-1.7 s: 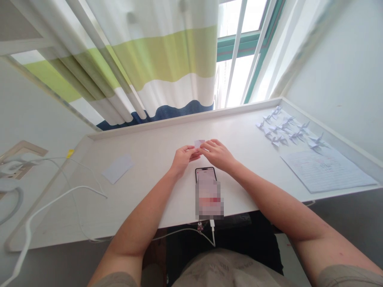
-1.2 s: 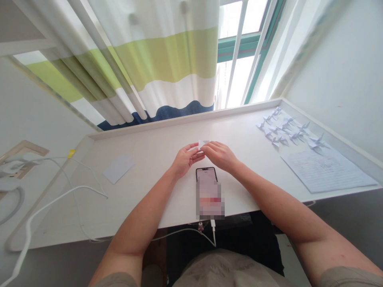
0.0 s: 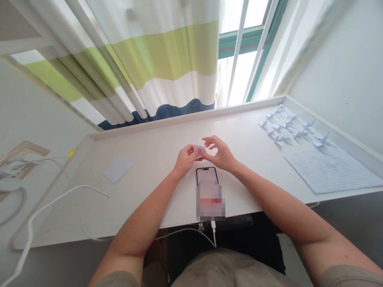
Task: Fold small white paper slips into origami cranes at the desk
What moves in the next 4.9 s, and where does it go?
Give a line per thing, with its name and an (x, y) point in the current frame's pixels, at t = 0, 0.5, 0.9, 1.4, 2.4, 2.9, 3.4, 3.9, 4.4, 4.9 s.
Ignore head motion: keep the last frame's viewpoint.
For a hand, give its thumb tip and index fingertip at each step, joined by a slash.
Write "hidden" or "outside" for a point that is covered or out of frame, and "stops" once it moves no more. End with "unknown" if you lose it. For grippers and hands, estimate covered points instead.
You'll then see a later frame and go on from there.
left hand: (203, 147)/(201, 149) (200, 143)/(201, 150) (202, 146)/(204, 148) (205, 151)/(205, 146) (199, 151)/(197, 150) (202, 158)/(203, 155) (203, 157)/(205, 153) (201, 157)/(205, 157) (200, 158)/(205, 151) (201, 156)/(203, 152)
right hand: (202, 151)/(202, 143) (203, 149)/(201, 150) (201, 147)/(202, 146) (203, 147)/(203, 146) (206, 150)/(208, 152) (207, 152)/(202, 147) (207, 156)/(202, 154) (206, 157)/(204, 157) (207, 152)/(205, 153) (205, 152)/(205, 146)

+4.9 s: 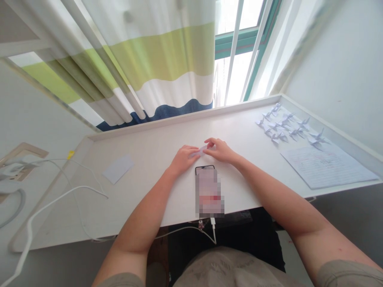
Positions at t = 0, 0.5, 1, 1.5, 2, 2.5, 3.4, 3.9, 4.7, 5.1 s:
left hand: (199, 155)/(201, 151) (203, 149)/(201, 149) (204, 148)/(202, 149) (206, 150)/(202, 149) (206, 150)/(204, 151) (205, 150)/(203, 151) (210, 155)/(203, 148) (210, 156)/(208, 154) stops
right hand: (203, 151)/(203, 145) (204, 147)/(201, 147) (201, 145)/(200, 147) (202, 145)/(200, 145) (202, 144)/(202, 145) (202, 142)/(203, 149) (200, 151)/(204, 148) (202, 146)/(205, 152) (203, 142)/(205, 151) (198, 151)/(202, 154)

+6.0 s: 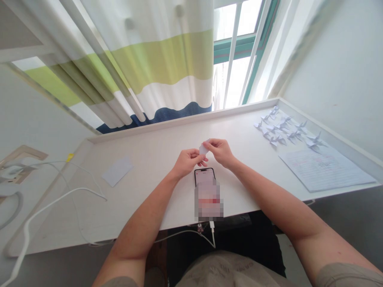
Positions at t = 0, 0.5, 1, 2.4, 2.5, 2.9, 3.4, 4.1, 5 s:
small folded white paper: (203, 149) (201, 146) (198, 150) (196, 144) (198, 146) (199, 148) (197, 151) (198, 146) (198, 148)
left hand: (208, 155)/(205, 158) (201, 153)/(203, 143) (200, 147)/(198, 150) (199, 148)/(199, 145) (201, 151)/(200, 146) (201, 149)/(201, 148) (199, 146)/(199, 148) (199, 145)/(199, 147) (197, 144)/(198, 148)
right hand: (203, 142)/(204, 148) (202, 142)/(203, 146) (199, 148)/(201, 144) (202, 150)/(192, 148) (201, 149)/(194, 150) (201, 146)/(200, 143) (199, 149)/(198, 150) (199, 145)/(201, 147) (208, 140)/(207, 138)

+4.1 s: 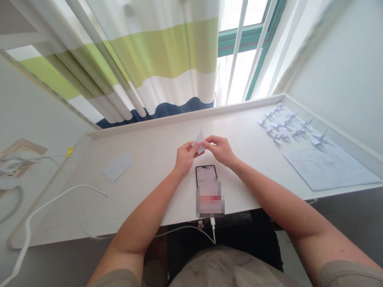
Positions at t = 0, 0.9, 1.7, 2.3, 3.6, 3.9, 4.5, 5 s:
left hand: (201, 142)/(200, 144) (199, 140)/(200, 144) (200, 142)/(201, 144) (198, 145)/(202, 145) (205, 146)/(203, 144) (205, 146)/(203, 146) (202, 150)/(200, 143) (197, 143)/(201, 141)
right hand: (201, 141)/(203, 144) (210, 137)/(209, 134) (201, 150)/(197, 151) (203, 147)/(201, 151) (203, 147)/(199, 149) (201, 145)/(201, 149) (202, 147)/(202, 153) (201, 147)/(196, 149)

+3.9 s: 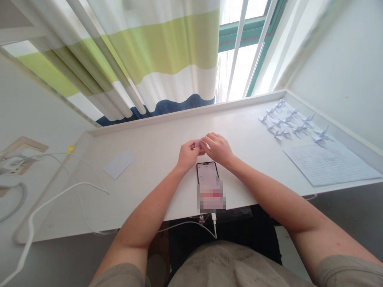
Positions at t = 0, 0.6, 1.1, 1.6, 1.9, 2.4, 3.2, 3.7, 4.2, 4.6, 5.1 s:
left hand: (206, 142)/(204, 142) (203, 147)/(201, 140) (198, 139)/(202, 138) (197, 142)/(199, 140) (199, 145)/(201, 142) (203, 142)/(202, 146) (202, 141)/(202, 145) (200, 144)/(202, 146) (201, 140)/(199, 149) (200, 138)/(202, 148) (201, 139)/(206, 147)

